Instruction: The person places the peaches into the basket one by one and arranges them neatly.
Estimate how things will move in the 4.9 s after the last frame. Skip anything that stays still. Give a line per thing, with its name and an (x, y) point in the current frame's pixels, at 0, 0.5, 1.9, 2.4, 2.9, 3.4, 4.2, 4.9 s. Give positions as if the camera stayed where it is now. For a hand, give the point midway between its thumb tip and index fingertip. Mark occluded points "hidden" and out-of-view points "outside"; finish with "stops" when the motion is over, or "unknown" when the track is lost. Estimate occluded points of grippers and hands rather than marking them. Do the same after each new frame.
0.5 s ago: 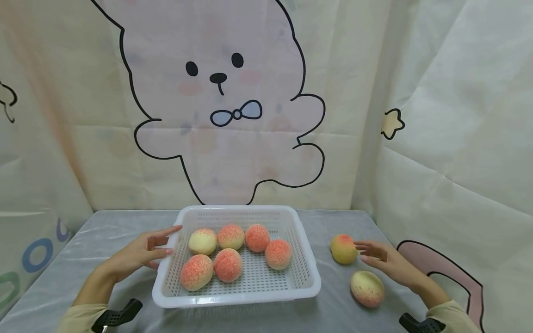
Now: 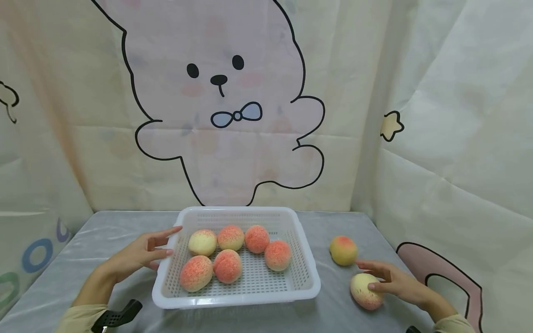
speckled pink and cream peach: (366, 291) (367, 292) (364, 265) (352, 255) (339, 247) (320, 241) (284, 241) (267, 243)
right hand: (369, 275) (372, 284) (370, 257) (359, 247) (345, 238) (326, 233) (288, 231) (269, 243)

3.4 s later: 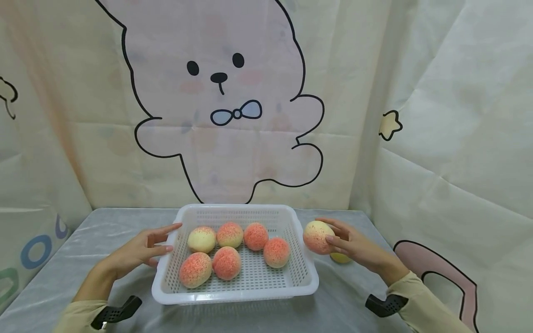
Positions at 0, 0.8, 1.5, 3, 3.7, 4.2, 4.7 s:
speckled pink and cream peach: (319, 238) (284, 238) (267, 240) (253, 254) (254, 265) stops
right hand: (324, 231) (287, 228) (268, 240) (250, 248) (256, 260) (257, 250) (277, 235)

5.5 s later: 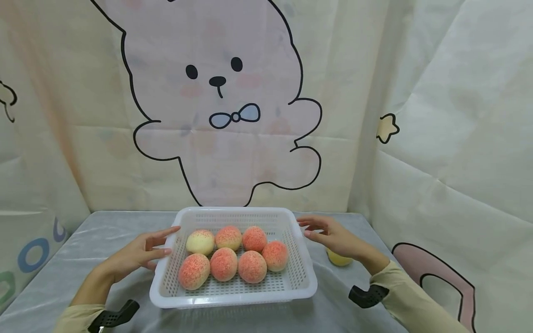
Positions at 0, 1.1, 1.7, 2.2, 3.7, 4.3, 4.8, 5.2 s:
smooth yellow peach with red blush: (339, 257) (339, 257) (339, 257) (339, 257) (339, 248) (336, 242) (326, 234) (316, 235)
right hand: (304, 229) (328, 226) (337, 229) (342, 237) (343, 245) (340, 238) (331, 232) (322, 231)

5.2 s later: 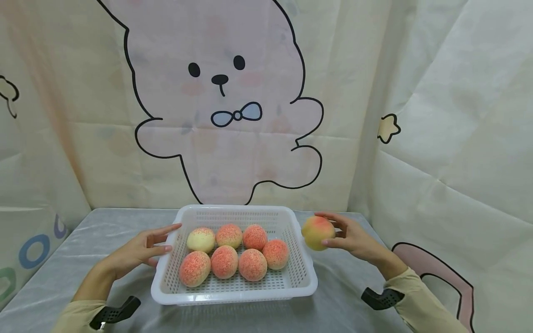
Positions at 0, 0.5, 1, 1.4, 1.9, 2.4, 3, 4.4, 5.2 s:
smooth yellow peach with red blush: (318, 233) (301, 243) (286, 257) (281, 264) (279, 272) stops
right hand: (322, 230) (304, 240) (287, 253) (280, 263) (280, 275) (279, 277) (281, 279) (288, 239) (304, 226)

